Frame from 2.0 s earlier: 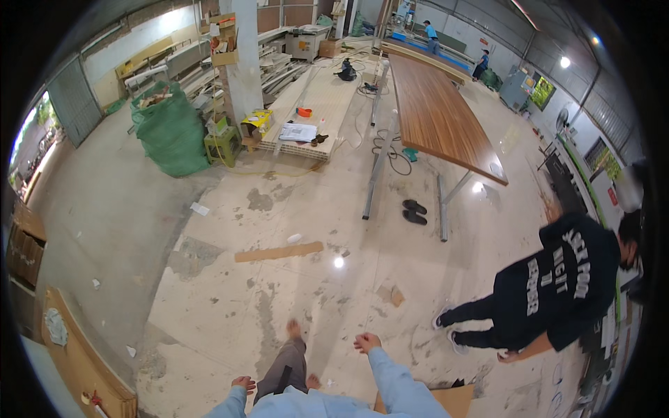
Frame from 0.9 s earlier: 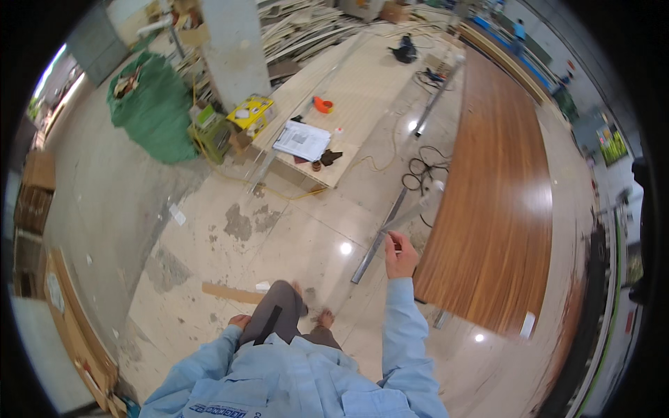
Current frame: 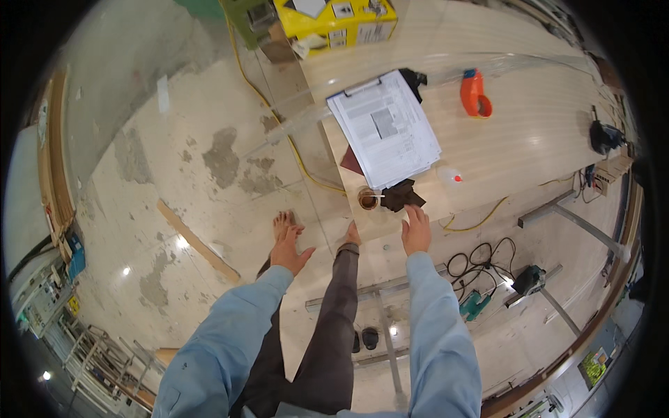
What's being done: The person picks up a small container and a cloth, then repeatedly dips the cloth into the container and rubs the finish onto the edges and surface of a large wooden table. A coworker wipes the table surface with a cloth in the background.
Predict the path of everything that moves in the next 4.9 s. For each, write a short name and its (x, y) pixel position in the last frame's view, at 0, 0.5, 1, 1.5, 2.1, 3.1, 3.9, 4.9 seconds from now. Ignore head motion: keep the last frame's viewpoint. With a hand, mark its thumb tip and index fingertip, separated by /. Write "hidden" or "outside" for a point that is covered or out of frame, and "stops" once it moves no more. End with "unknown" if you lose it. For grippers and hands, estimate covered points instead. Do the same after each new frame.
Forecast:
small jar of brown stain: (368, 199) (368, 199) (367, 198) (369, 200) (368, 201) (270, 210) (86, 339) (108, 377)
dark brown cloth: (401, 195) (419, 210) (411, 213) (401, 201) (394, 202) (408, 287) hidden hidden
thin white-handled brush: (374, 196) (374, 196) (374, 196) (376, 197) (378, 201) (414, 246) hidden hidden
left hand: (311, 252)/(300, 228) (363, 222)/(354, 193) (362, 218)/(362, 190) (362, 218)/(367, 191) (369, 217)/(372, 188) (304, 222)/(278, 193) (92, 321)/(95, 325) (110, 365)/(118, 372)
right hand: (403, 221)/(405, 207) (423, 223)/(429, 217) (418, 211)/(420, 209) (392, 204)/(391, 191) (388, 205)/(388, 194) (426, 261)/(429, 263) (140, 209)/(145, 198) (87, 242)/(88, 234)

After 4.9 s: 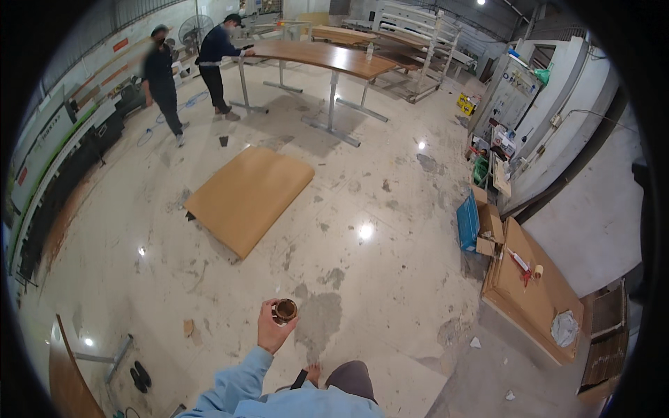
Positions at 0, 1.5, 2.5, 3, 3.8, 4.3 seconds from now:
small jar of brown stain: (284, 310) (332, 98) (332, 73) stops
dark brown cloth: hidden (404, 188) (339, 66) (339, 67) (342, 66) (344, 66)
thin white-handled brush: hidden (404, 183) (336, 71) (337, 72) stops
left hand: (297, 319)/(280, 301) (339, 100)/(329, 95) (330, 76)/(331, 70) stops
right hand: (391, 410)/(396, 409) (403, 180)/(405, 182) (340, 66)/(339, 65) stops

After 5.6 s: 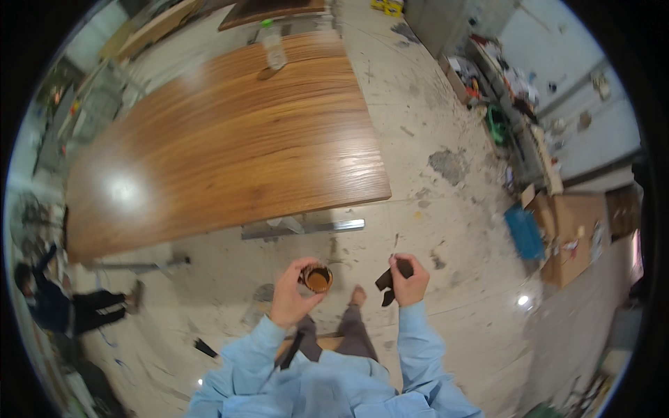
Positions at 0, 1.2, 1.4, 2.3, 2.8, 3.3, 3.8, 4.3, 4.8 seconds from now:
small jar of brown stain: (317, 279) (320, 300) (320, 301) (313, 299) (309, 300) (290, 300) (271, 302) (268, 310) (256, 310)
dark brown cloth: (393, 278) (365, 236) (376, 232) (383, 234) (356, 238) (349, 241) (324, 243) (319, 249) (307, 246)
thin white-handled brush: (395, 247) (371, 210) (378, 210) (386, 209) (351, 216) (352, 215) (317, 223) (322, 223) (302, 223)
left hand: (324, 291)/(315, 262) (329, 315)/(321, 284) (328, 316)/(320, 285) (322, 314)/(310, 285) (318, 314)/(306, 286) (300, 314)/(287, 286) (281, 314)/(269, 289) (279, 322)/(266, 297) (268, 321)/(253, 298)
right hand: (391, 259)/(395, 257) (367, 219)/(370, 221) (373, 220)/(378, 219) (377, 221)/(381, 219) (353, 230)/(356, 224) (349, 228)/(353, 222) (324, 232)/(326, 228) (321, 232)/(324, 230) (299, 237)/(300, 232)

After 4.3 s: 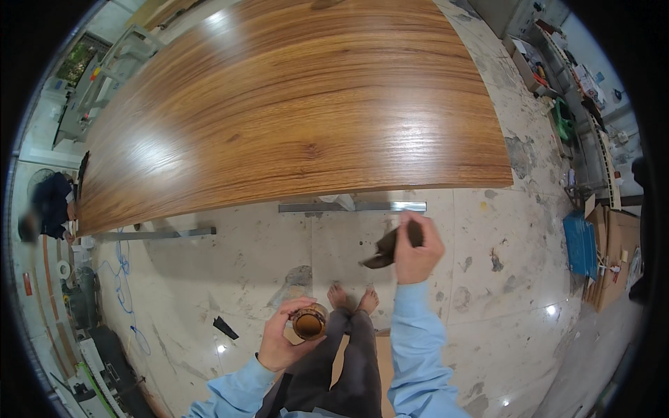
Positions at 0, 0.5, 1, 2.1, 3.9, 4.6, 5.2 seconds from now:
small jar of brown stain: (309, 323) (291, 320) (261, 316) (231, 312) (303, 306) (287, 315) (289, 324)
dark brown cloth: (394, 243) (377, 236) (320, 246) (291, 244) (497, 230) (352, 194) (518, 207)
thin white-handled brush: (403, 205) (374, 202) (320, 207) (288, 208) hidden hidden (546, 200)
left hand: (321, 338)/(308, 305) (307, 336)/(289, 304) (275, 331)/(259, 302) (242, 326)/(227, 298) (314, 325)/(303, 287) (300, 331)/(286, 297) (301, 339)/(291, 305)
right hand: (400, 218)/(405, 215) (367, 222)/(370, 216) (328, 225)/(331, 218) (297, 223)/(301, 220) (511, 207)/(511, 209) (350, 190)/(344, 178) (534, 198)/(532, 196)

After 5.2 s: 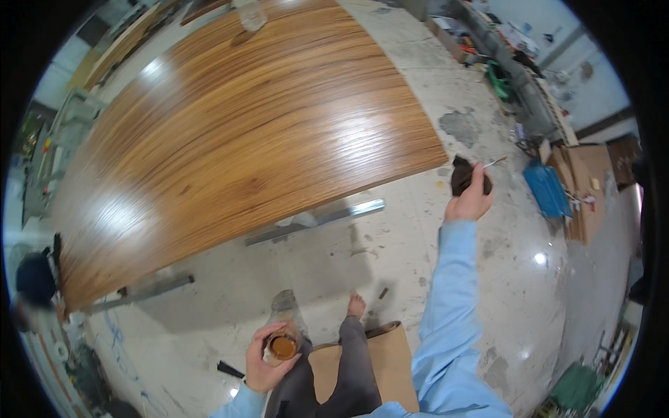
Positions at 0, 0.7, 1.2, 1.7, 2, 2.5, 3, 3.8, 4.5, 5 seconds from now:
small jar of brown stain: (282, 346) (217, 315) (198, 324) (207, 330) (209, 329) (197, 325) (191, 321) (189, 345) stops
dark brown cloth: (465, 178) (257, 332) (191, 339) (212, 352) (221, 351) (205, 346) (203, 344) (261, 265) (241, 267) (228, 278)
thin white-handled brush: (491, 163) (234, 314) (186, 329) (201, 339) (209, 336) (195, 330) (192, 329) (258, 239) (231, 247) (223, 249)
left hand: (298, 357)/(279, 329) (229, 327)/(209, 302) (206, 336)/(187, 314) (218, 341)/(196, 319) (217, 339)/(199, 318) (206, 335)/(190, 314) (200, 331)/(183, 310) (199, 355)/(184, 333) stops
right hand: (478, 165)/(477, 164) (253, 324)/(242, 316) (196, 338)/(188, 335) (217, 349)/(203, 343) (224, 349)/(211, 341) (210, 342)/(195, 333) (204, 339)/(195, 333) (255, 253)/(261, 249) (235, 257)/(240, 252) (230, 262)/(232, 256)

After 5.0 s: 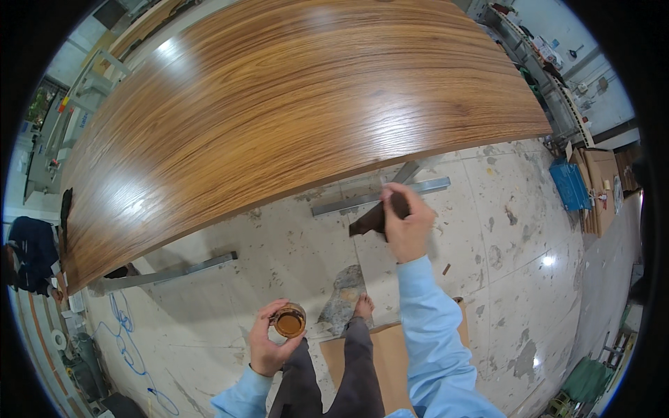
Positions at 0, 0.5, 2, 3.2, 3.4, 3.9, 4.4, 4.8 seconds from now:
small jar of brown stain: (290, 321) (285, 323) (250, 331) (258, 330) (269, 325) (293, 317) (293, 314) (268, 327)
dark brown cloth: (383, 214) (385, 216) (299, 242) (385, 216) (386, 211) (401, 206) (509, 162) (449, 151)
thin white-handled brush: (383, 178) (380, 176) (291, 207) (392, 177) (377, 183) (396, 168) (520, 129) (440, 120)
left hand: (302, 332)/(283, 305) (298, 334)/(278, 307) (266, 340)/(241, 318) (274, 341)/(250, 315) (285, 337)/(262, 310) (307, 331)/(287, 300) (308, 327)/(288, 299) (283, 338)/(260, 313)
right hand: (391, 193)/(394, 186) (369, 200)/(375, 194) (284, 226)/(288, 218) (384, 192)/(389, 187) (385, 195)/(388, 190) (406, 186)/(410, 181) (514, 142)/(516, 143) (436, 136)/(442, 133)

